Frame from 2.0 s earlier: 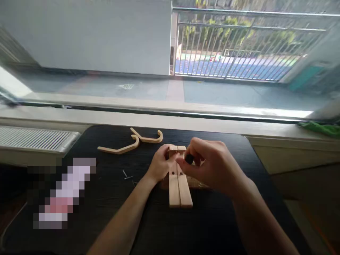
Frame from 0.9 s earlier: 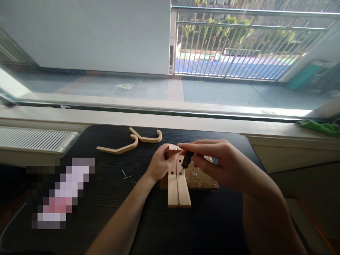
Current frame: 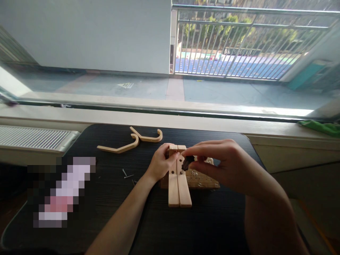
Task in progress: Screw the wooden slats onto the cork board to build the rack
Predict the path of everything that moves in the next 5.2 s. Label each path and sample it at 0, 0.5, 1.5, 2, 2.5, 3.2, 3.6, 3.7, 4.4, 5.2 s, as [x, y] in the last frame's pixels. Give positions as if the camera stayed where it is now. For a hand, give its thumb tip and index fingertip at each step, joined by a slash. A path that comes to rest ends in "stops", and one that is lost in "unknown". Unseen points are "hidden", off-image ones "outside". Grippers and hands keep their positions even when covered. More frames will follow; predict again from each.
black-handled screwdriver: [186, 163] [187, 162] [188, 160] [189, 160] [189, 159] [189, 159] [189, 158] [188, 156] [187, 164] [186, 163]
right hand: [189, 164]/[179, 157] [186, 167]/[181, 159] [184, 164]/[187, 159] [182, 165]/[193, 162] [181, 162]/[194, 161] [180, 158]/[195, 165] [178, 155]/[197, 164] [178, 154]/[196, 162] [188, 164]/[172, 160] [187, 165]/[177, 161]

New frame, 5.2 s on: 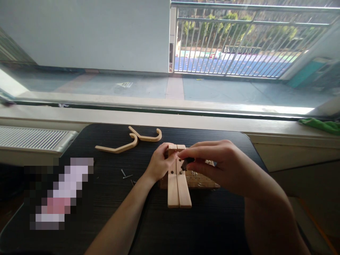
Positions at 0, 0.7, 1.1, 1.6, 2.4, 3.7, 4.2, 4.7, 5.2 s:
right hand: [186, 166]/[176, 161] [182, 167]/[183, 160] [180, 168]/[184, 160] [178, 169]/[187, 159] [176, 163]/[194, 159] [191, 159]/[171, 151] [189, 162]/[175, 158] [185, 165]/[180, 157] [185, 164]/[187, 160]

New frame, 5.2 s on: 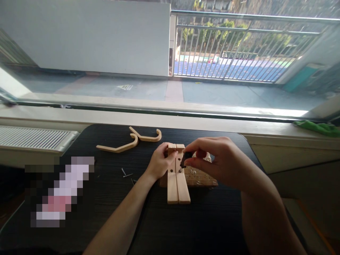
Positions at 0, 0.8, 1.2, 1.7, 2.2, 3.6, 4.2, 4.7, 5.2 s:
right hand: [184, 161]/[185, 157] [186, 160]/[192, 159] [186, 156]/[193, 155] [182, 161]/[187, 158] [183, 160]/[189, 159] [192, 156]/[173, 151] [192, 158]/[174, 153] [189, 162]/[176, 156] [188, 162]/[175, 156]

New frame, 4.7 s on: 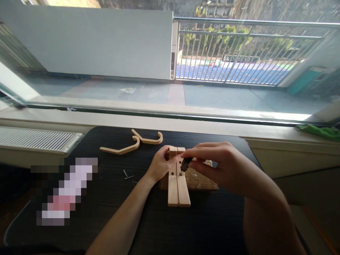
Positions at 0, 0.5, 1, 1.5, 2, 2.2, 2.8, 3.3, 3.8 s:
right hand: [190, 165]/[177, 159] [188, 164]/[176, 159] [186, 170]/[175, 165] [183, 167]/[178, 161] [184, 161]/[179, 156] [183, 161]/[181, 156] [181, 164]/[187, 158] [183, 159]/[177, 154] [189, 158]/[174, 147]

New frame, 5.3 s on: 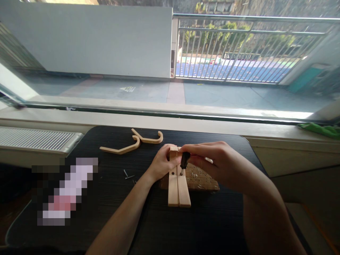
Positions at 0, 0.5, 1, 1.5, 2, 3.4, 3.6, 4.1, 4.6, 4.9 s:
right hand: [190, 158]/[176, 153] [191, 158]/[176, 152] [191, 160]/[175, 154] [188, 161]/[181, 157] [187, 162]/[185, 158] [187, 163]/[192, 160] [188, 164]/[194, 162] [189, 166]/[188, 161] [193, 159]/[174, 149] [195, 159]/[176, 154]

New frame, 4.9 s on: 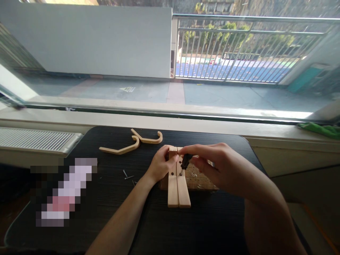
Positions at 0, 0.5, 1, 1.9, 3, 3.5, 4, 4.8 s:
right hand: [194, 159]/[176, 154] [190, 161]/[176, 156] [187, 166]/[178, 162] [184, 166]/[184, 161] [181, 163]/[188, 160] [179, 162]/[190, 162] [177, 157]/[191, 163] [191, 158]/[171, 143]

